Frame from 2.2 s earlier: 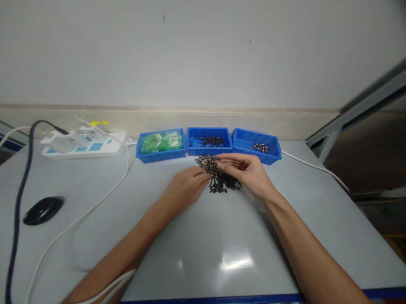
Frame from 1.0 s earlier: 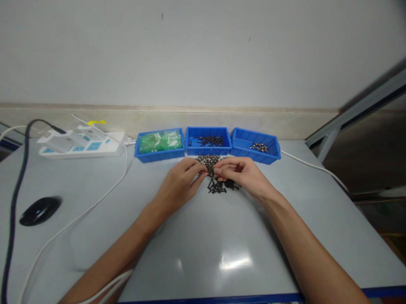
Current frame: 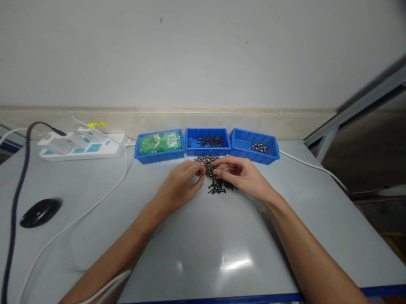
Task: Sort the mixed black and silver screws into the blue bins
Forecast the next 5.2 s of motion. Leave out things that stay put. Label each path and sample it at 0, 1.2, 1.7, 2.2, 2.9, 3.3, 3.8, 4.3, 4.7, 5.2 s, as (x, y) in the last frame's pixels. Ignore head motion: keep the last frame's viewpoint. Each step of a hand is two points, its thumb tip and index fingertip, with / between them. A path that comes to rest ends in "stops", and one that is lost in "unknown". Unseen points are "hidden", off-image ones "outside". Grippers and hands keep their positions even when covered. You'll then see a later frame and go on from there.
left hand: (202, 175)/(204, 177) (205, 183)/(209, 183) (199, 172)/(205, 165) (205, 188)/(207, 183) (203, 179)/(204, 181) (207, 178)/(205, 179) (213, 196)/(214, 195) (207, 188)/(208, 189) (207, 185)/(209, 189) (206, 176)/(207, 177)
right hand: (214, 172)/(211, 167) (229, 173)/(232, 175) (223, 167)/(220, 166) (210, 161)/(208, 155) (221, 166)/(218, 161) (214, 180)/(210, 173) (219, 160)/(223, 134) (224, 162)/(223, 150) (223, 165)/(220, 159) (216, 179)/(213, 174)

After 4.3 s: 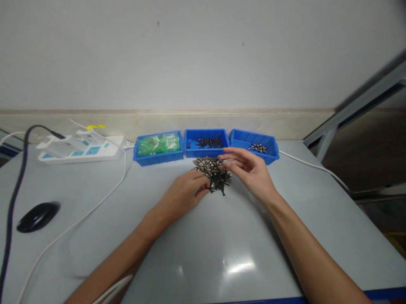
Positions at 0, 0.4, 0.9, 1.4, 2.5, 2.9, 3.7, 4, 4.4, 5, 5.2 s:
black screw: hidden hidden hidden hidden (204, 184) (208, 175) hidden hidden hidden hidden hidden
left hand: (207, 189)/(208, 191) (207, 186)/(209, 190) (205, 177)/(206, 179) (203, 179)/(204, 180) (200, 186)/(203, 188) (204, 176)/(204, 177) (202, 189)/(203, 193) (201, 180)/(202, 182) (202, 184)/(206, 185) (198, 191)/(204, 194) (200, 193)/(203, 196)
right hand: (223, 163)/(222, 151) (222, 165)/(220, 160) (215, 180)/(213, 175) (219, 186)/(217, 182) (217, 154)/(218, 142) (213, 181)/(209, 174) (220, 165)/(217, 149) (216, 174)/(212, 169) (213, 185)/(210, 183) (218, 169)/(218, 142) (220, 169)/(219, 145)

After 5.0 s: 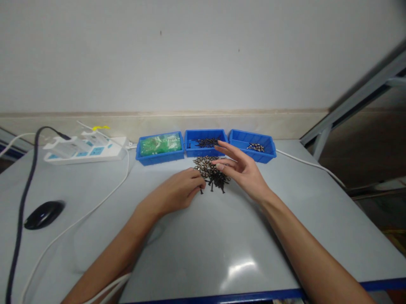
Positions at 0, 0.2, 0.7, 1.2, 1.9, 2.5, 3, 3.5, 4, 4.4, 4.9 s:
black screw: (202, 191) (203, 191) (210, 176) (217, 162) hidden hidden hidden hidden hidden hidden hidden
left hand: (198, 188)/(204, 192) (200, 190)/(203, 194) (206, 178)/(206, 177) (207, 190)/(212, 186) (197, 178)/(201, 175) (194, 178)/(197, 178) (199, 170)/(200, 173) (204, 173)/(204, 174) (193, 173)/(194, 175) (198, 172)/(199, 174) (193, 179)/(197, 178)
right hand: (217, 166)/(217, 141) (219, 166)/(218, 144) (213, 181)/(210, 178) (218, 168)/(214, 157) (213, 176)/(208, 170) (220, 161)/(220, 142) (210, 174)/(207, 165) (208, 176)/(209, 173) (235, 149)/(240, 140) (209, 174)/(206, 164) (213, 167)/(212, 160)

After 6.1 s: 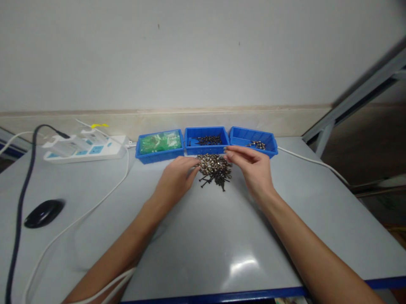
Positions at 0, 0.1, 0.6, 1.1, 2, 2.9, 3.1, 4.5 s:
silver screw: hidden hidden hidden (194, 170) (206, 168) (232, 149) hidden hidden
silver screw: hidden hidden hidden hidden hidden hidden (198, 171) (209, 167)
left hand: (200, 169)/(204, 165) (196, 170)/(201, 168) (192, 171)/(197, 169) (190, 169)/(195, 170) (206, 170)/(200, 166) (197, 170)/(202, 169) (195, 173)/(199, 174) (210, 167)/(197, 166)
right hand: (227, 153)/(227, 148) (240, 146)/(243, 138) (231, 152)/(233, 143) (227, 154)/(228, 147) (209, 172)/(207, 162) (235, 149)/(236, 142) (241, 149)/(243, 138) (210, 170)/(207, 164)

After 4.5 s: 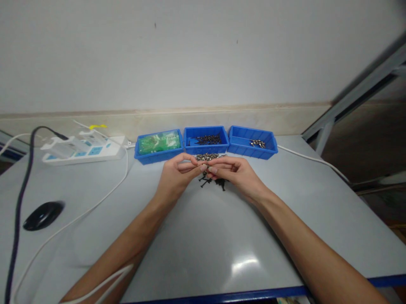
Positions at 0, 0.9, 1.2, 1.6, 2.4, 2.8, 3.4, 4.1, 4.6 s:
silver screw: hidden hidden hidden hidden (203, 168) (206, 171) (213, 168) hidden hidden
black screw: hidden hidden hidden hidden hidden hidden hidden (202, 177) (207, 170)
left hand: (209, 167)/(196, 165) (197, 178)/(199, 180) (194, 177)/(197, 179) (202, 175)/(205, 175) (204, 172)/(204, 167) (212, 169)/(202, 171) (215, 175)/(208, 177) (196, 178)/(199, 180) (208, 173)/(200, 166)
right hand: (210, 170)/(207, 164) (237, 146)/(237, 138) (229, 150)/(227, 146) (209, 174)/(208, 171) (214, 162)/(212, 154) (207, 174)/(205, 168) (214, 165)/(213, 161) (232, 148)/(231, 143) (211, 171)/(209, 167)

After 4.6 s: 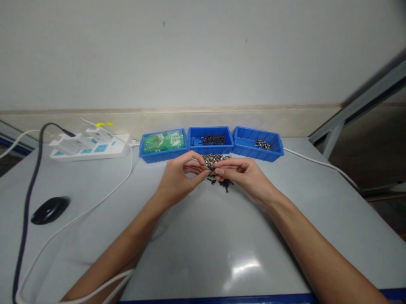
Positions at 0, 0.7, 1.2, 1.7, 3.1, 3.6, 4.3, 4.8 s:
black screw: hidden hidden hidden hidden (208, 177) (214, 171) hidden hidden
left hand: (212, 174)/(205, 167) (206, 180)/(209, 182) (203, 170)/(204, 172) (212, 182)/(212, 180) (204, 180)/(206, 182) (209, 173)/(210, 170) (201, 172)/(207, 169) (204, 172)/(205, 169)
right hand: (216, 172)/(214, 167) (229, 154)/(230, 141) (221, 166)/(218, 159) (223, 163)/(221, 149) (227, 158)/(223, 147) (218, 175)/(215, 169) (230, 156)/(228, 143) (222, 165)/(219, 157)

